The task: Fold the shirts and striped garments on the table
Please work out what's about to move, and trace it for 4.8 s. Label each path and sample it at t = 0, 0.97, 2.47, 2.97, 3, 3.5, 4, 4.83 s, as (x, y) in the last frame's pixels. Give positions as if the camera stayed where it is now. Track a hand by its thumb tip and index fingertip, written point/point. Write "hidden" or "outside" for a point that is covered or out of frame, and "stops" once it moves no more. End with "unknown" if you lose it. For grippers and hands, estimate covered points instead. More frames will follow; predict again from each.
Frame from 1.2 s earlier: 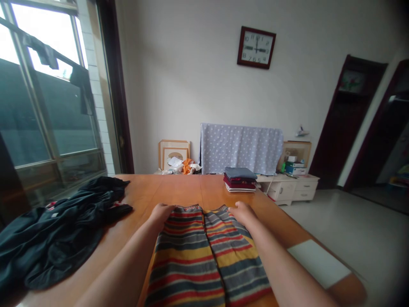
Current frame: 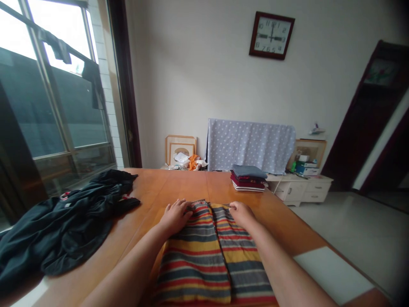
multicolored striped garment: (212, 249) (216, 249) (196, 263) (177, 268) (183, 261) (185, 259) (196, 254) (197, 250)
left hand: (192, 214)/(193, 206) (190, 285)/(188, 277) (139, 275)/(148, 256) (114, 275)/(120, 264) (113, 275)/(119, 265) (112, 269)/(119, 263) (160, 299)/(171, 290) outside/(174, 297)

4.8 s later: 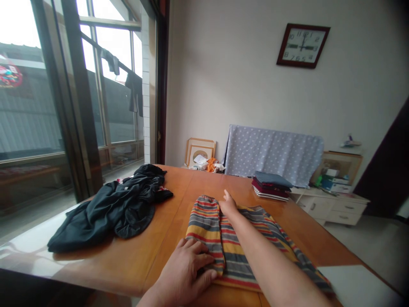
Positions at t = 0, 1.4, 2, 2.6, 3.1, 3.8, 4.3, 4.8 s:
multicolored striped garment: (230, 239) (247, 241) (248, 242) (245, 243) (247, 239) (247, 239) (244, 240) (239, 235)
left hand: (218, 274)/(221, 267) (187, 243)/(190, 243) (184, 273)/(190, 250) (185, 261)/(187, 263) (211, 260)/(209, 241) (217, 232)/(214, 220) (224, 227)/(222, 218) (292, 265)/(292, 267)
right hand: (216, 203)/(223, 190) (213, 253)/(208, 254) (211, 258)/(214, 265) (222, 254)/(219, 262) (222, 272)/(223, 278) (222, 273)/(221, 271) (293, 239)/(292, 246) (303, 251)/(310, 258)

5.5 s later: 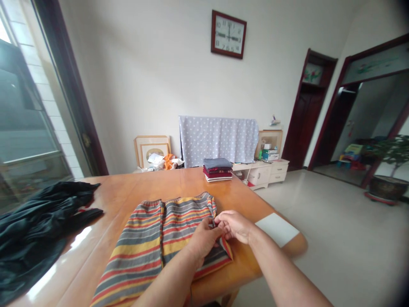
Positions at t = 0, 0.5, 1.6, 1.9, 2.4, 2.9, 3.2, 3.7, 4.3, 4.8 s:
multicolored striped garment: (171, 235) (170, 237) (154, 241) (161, 242) (160, 241) (158, 241) (157, 242) (155, 245) stops
left hand: (227, 227)/(222, 224) (218, 238)/(215, 216) (163, 276)/(175, 258) (159, 249)/(162, 242) (166, 276)/(172, 246) (164, 258)/(171, 244) (152, 282)/(163, 267) (160, 269)/(165, 266) (165, 291)/(169, 271) (156, 289)/(166, 283)
right hand: (218, 218)/(218, 222) (205, 197)/(210, 201) (158, 205)/(161, 212) (170, 199)/(171, 206) (158, 218)/(163, 207) (175, 219)/(173, 214) (196, 236)/(193, 233) (186, 273)/(187, 260) (193, 264)/(188, 264) (208, 267)/(200, 266)

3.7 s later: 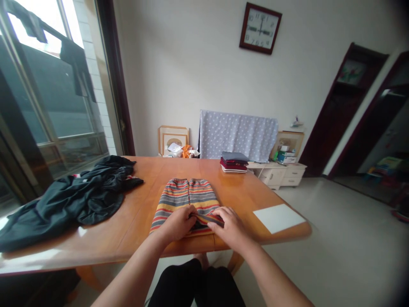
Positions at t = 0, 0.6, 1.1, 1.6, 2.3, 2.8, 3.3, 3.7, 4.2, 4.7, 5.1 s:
multicolored striped garment: (190, 203) (190, 204) (190, 205) (190, 206) (190, 205) (188, 205) (180, 207) (165, 206) (167, 209) (173, 209) (195, 207)
left hand: (194, 218)/(197, 218) (198, 232)/(200, 220) (192, 229)/(198, 228) (197, 231)/(200, 232) (196, 232)/(197, 230) (196, 231)/(197, 232) (193, 241)/(193, 244) (182, 253)/(186, 258) (169, 231)/(168, 241) (161, 216)/(158, 219) (189, 218)/(189, 221)
right hand: (212, 224)/(213, 217) (216, 221)/(212, 220) (227, 226)/(221, 224) (227, 229)/(222, 228) (229, 212)/(229, 217) (219, 215)/(223, 217) (203, 199)/(206, 202) (162, 216)/(163, 218) (183, 198)/(182, 203) unknown

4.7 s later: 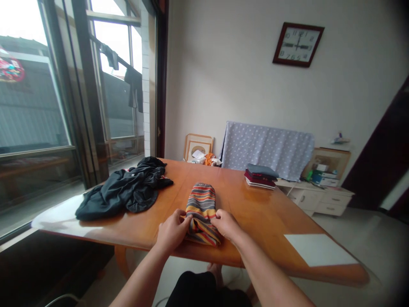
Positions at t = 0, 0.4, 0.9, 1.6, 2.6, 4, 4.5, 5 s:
multicolored striped garment: (203, 211) (223, 214) (224, 214) (225, 207) stops
left hand: (192, 216)/(189, 218) (218, 223)/(217, 227) (204, 189)/(200, 187) (245, 233)/(245, 221) (234, 231)/(240, 221) (240, 228)/(245, 225) (237, 227)/(242, 222) (241, 225)/(244, 223)

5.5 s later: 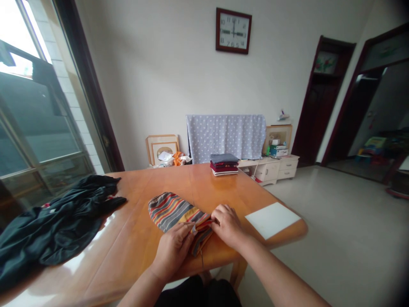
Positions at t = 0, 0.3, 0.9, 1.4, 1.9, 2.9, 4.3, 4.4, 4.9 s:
left hand: (194, 234)/(199, 227) (196, 237)/(201, 230) (193, 240)/(199, 232) (194, 243)/(200, 239) (190, 244)/(196, 241) (173, 219)/(179, 218) (183, 203)/(183, 194) (187, 207)/(188, 198) (189, 216)/(190, 205)
right hand: (215, 222)/(213, 221) (213, 224)/(210, 222) (218, 223)/(216, 222) (219, 222)/(216, 222) (222, 222)/(218, 223) (187, 244)/(187, 226) (188, 247)/(187, 226) stops

